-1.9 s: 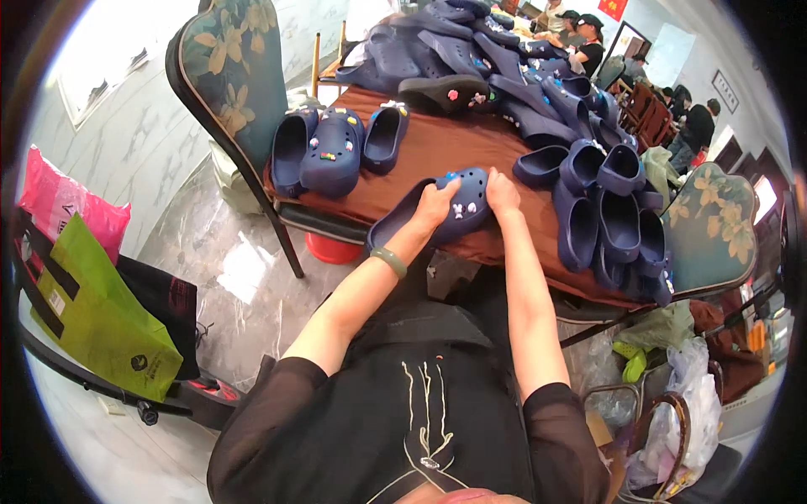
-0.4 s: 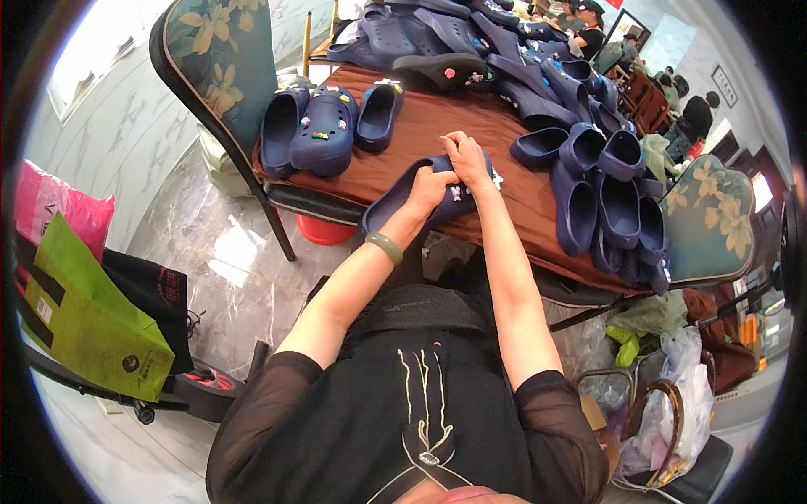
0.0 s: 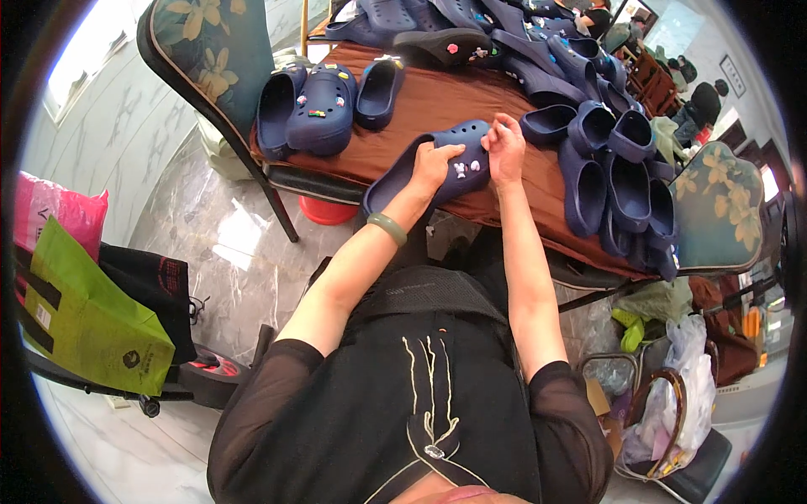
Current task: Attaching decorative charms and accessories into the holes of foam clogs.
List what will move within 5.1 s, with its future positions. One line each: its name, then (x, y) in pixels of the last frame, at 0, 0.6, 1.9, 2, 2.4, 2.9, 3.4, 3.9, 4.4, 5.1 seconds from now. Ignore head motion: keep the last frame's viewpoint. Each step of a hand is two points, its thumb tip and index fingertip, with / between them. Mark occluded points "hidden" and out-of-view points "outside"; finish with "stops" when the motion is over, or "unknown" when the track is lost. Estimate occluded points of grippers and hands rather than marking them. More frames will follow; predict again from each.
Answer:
white airplane charm: (499, 155) (499, 155) (499, 155) (499, 155) (499, 155) (499, 155) (499, 155) (503, 149) (496, 153) (472, 134)
left hand: (460, 146)/(463, 148) (450, 138)/(455, 141) (451, 132)/(448, 138) (451, 131)/(445, 138) (448, 131)/(449, 148) (448, 131)/(451, 136) (448, 132)/(451, 137) (447, 173)/(446, 179) (448, 171)/(454, 168) (455, 171)/(461, 168)
right hand: (502, 121)/(498, 117) (464, 139)/(474, 165) (501, 147)/(490, 150) (503, 148)/(494, 148) (448, 151)/(468, 171) (460, 148)/(462, 162) (518, 152)/(525, 155) (494, 161)/(495, 151) (498, 164)/(500, 150) (482, 145)/(479, 131)

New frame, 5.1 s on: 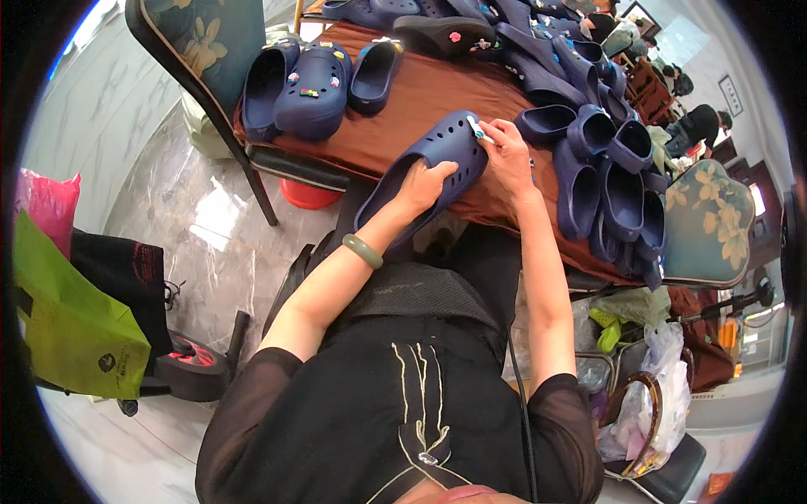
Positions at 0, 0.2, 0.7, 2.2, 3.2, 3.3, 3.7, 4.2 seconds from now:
right hand: (481, 139)/(481, 124) (477, 146)/(477, 129) (473, 142)/(474, 133) (485, 167)/(486, 160) (475, 166)/(479, 162) (474, 164)/(477, 159) stops

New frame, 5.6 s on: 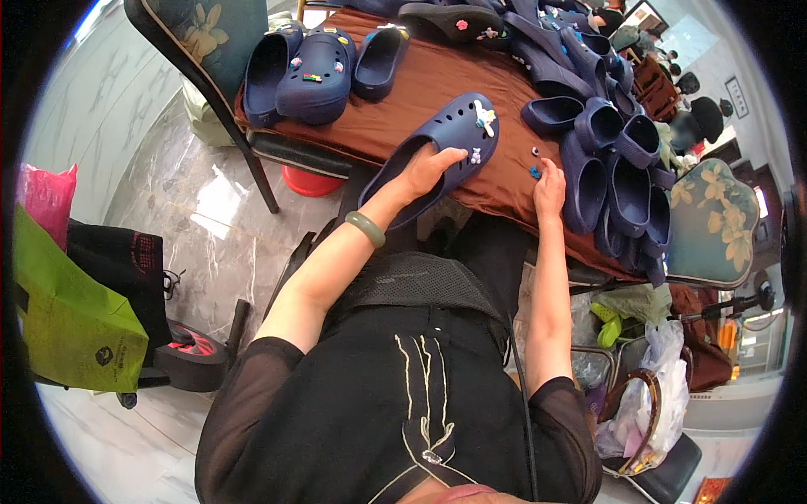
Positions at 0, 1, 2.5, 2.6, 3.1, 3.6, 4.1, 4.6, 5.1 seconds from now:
small white bear charm: (475, 156) (477, 156) (471, 155) (472, 153) (473, 148) (472, 151) (470, 153) (470, 151) (475, 136)
blue charm: (535, 173) (443, 114) (448, 117) (448, 114) (450, 113) (446, 115) (445, 115) (446, 112) (449, 103)
small round charm: (536, 151) (536, 151) hidden hidden (467, 159) (455, 157) (459, 156) (464, 154) hidden
left hand: (461, 152)/(468, 139) (460, 156)/(467, 143) (454, 152)/(461, 144) (455, 150)/(462, 142) (454, 145)/(459, 144) (452, 144)/(457, 146) (448, 150)/(456, 143) (457, 157)/(453, 152) (463, 142)/(464, 137)
right hand: (541, 166)/(540, 160) (458, 119)/(456, 109) (527, 152)/(532, 146) (529, 154)/(531, 149) (469, 159)/(467, 153) (455, 162)/(463, 158) (454, 178)/(462, 154) (460, 184)/(465, 153) (508, 188)/(513, 172)

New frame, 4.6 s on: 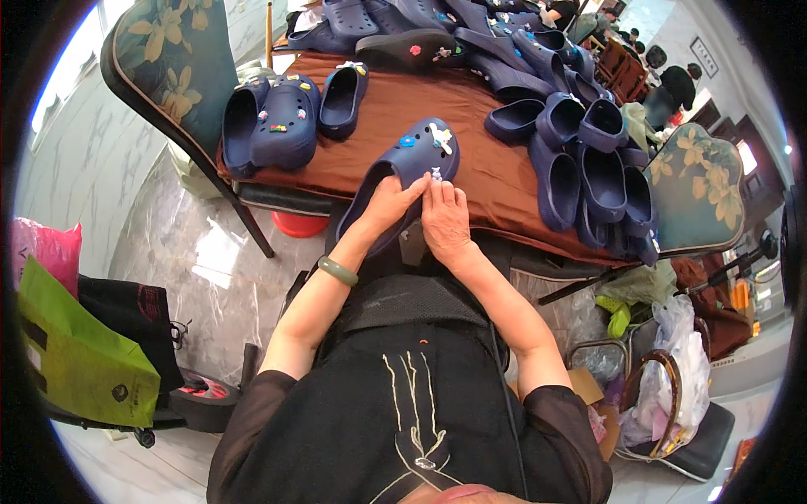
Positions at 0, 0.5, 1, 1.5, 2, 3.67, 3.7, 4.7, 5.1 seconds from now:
navy foam clog: (400, 180) (406, 173) (438, 145) (435, 151) (458, 136) (465, 98) stops
navy foam clog: (343, 100) (343, 100) (343, 100) (343, 100) (343, 100) (407, 180) (406, 183) (415, 195) (419, 191)
white airplane charm: (441, 136) (438, 127) (444, 115) (451, 104) (438, 91) (456, 66) stops
blue charm: (406, 141) (407, 132) (422, 119) (436, 107) hidden hidden hidden hidden hidden
white airplane charm: (352, 66) (352, 66) (352, 66) (352, 66) (352, 66) (442, 148) (440, 151) (443, 139) (482, 143)
round yellow charm: hidden hidden hidden hidden hidden (430, 176) (427, 180) (444, 191) (445, 192)
blue charm: hidden hidden hidden hidden hidden (398, 154) (396, 158) (406, 169) (410, 167)
small round multicolored charm: hidden hidden hidden hidden hidden (441, 162) (439, 166) (451, 172) (455, 174)
left hand: (424, 181)/(421, 177) (427, 166)/(429, 161) (438, 142)/(428, 130) (407, 220)/(402, 191) (478, 179)/(465, 138) (420, 175)/(423, 182) (422, 177)/(426, 183) (436, 189)/(438, 176) (437, 188)/(441, 178)
right hand: (430, 207)/(431, 177) (480, 202)/(482, 186) (498, 184)/(500, 179) (500, 191)/(499, 186) (501, 186)/(502, 180) (473, 150)/(472, 138) (473, 148)/(470, 138) (440, 145)/(446, 146) (477, 143)/(478, 146)

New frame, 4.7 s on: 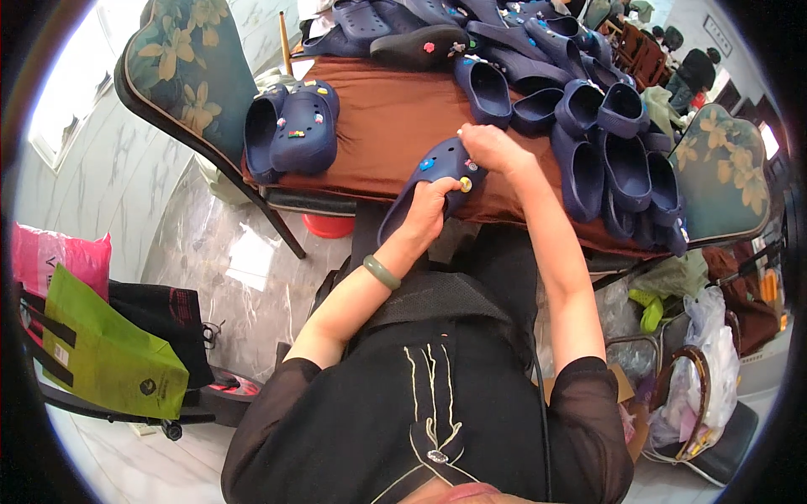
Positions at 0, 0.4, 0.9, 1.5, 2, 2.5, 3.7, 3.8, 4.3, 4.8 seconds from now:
white airplane charm: (462, 132) (501, 134) (500, 156) stops
round yellow charm: (465, 184) (467, 185) (465, 181) (463, 168) (503, 135) hidden hidden hidden hidden (491, 158)
left hand: (458, 183)/(459, 169) (459, 181)/(462, 171) (446, 160)/(454, 157) (447, 160)/(451, 160) (447, 161)/(453, 159) (451, 167)/(456, 158) (450, 182)/(452, 163) stops
right hand: (460, 138)/(467, 140) (498, 135)/(500, 137) (464, 189)/(458, 164) (462, 168)/(455, 158) (503, 138)/(499, 132) (472, 165)/(464, 148) (424, 161)/(420, 153) (417, 156)/(421, 152) (475, 105)/(466, 110) (513, 153)/(516, 145)

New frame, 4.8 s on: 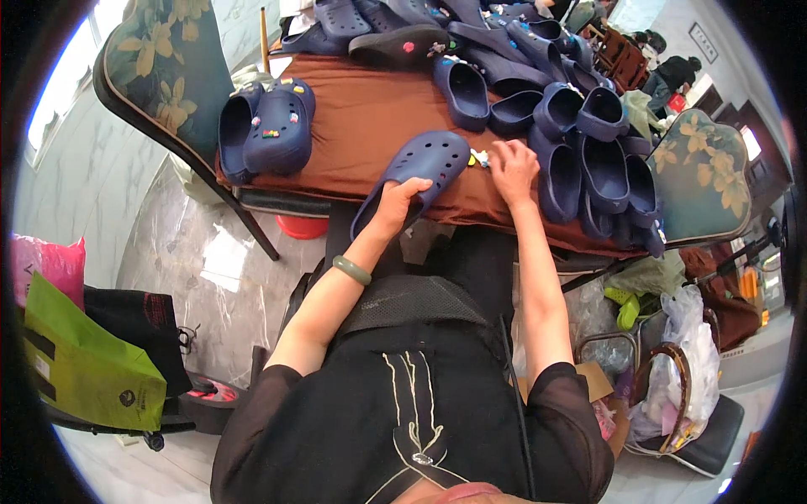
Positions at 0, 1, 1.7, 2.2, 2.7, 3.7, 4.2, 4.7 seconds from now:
white airplane charm: (480, 157) (435, 134) (421, 149) (423, 148) (428, 149) (438, 145) (450, 150) (444, 131)
left hand: (428, 179)/(432, 171) (435, 177)/(436, 176) (436, 183)/(440, 169) (437, 186)/(442, 178) (439, 176)/(442, 174) (432, 181)/(436, 179) (430, 183)/(435, 178) (423, 152)/(428, 157)
right hand: (494, 156)/(498, 148) (464, 139)/(463, 130) (457, 154)/(457, 144) (461, 162)/(459, 147) (465, 147)/(464, 145) (453, 134)/(446, 130) (495, 140)/(492, 137) (506, 153)/(501, 148)

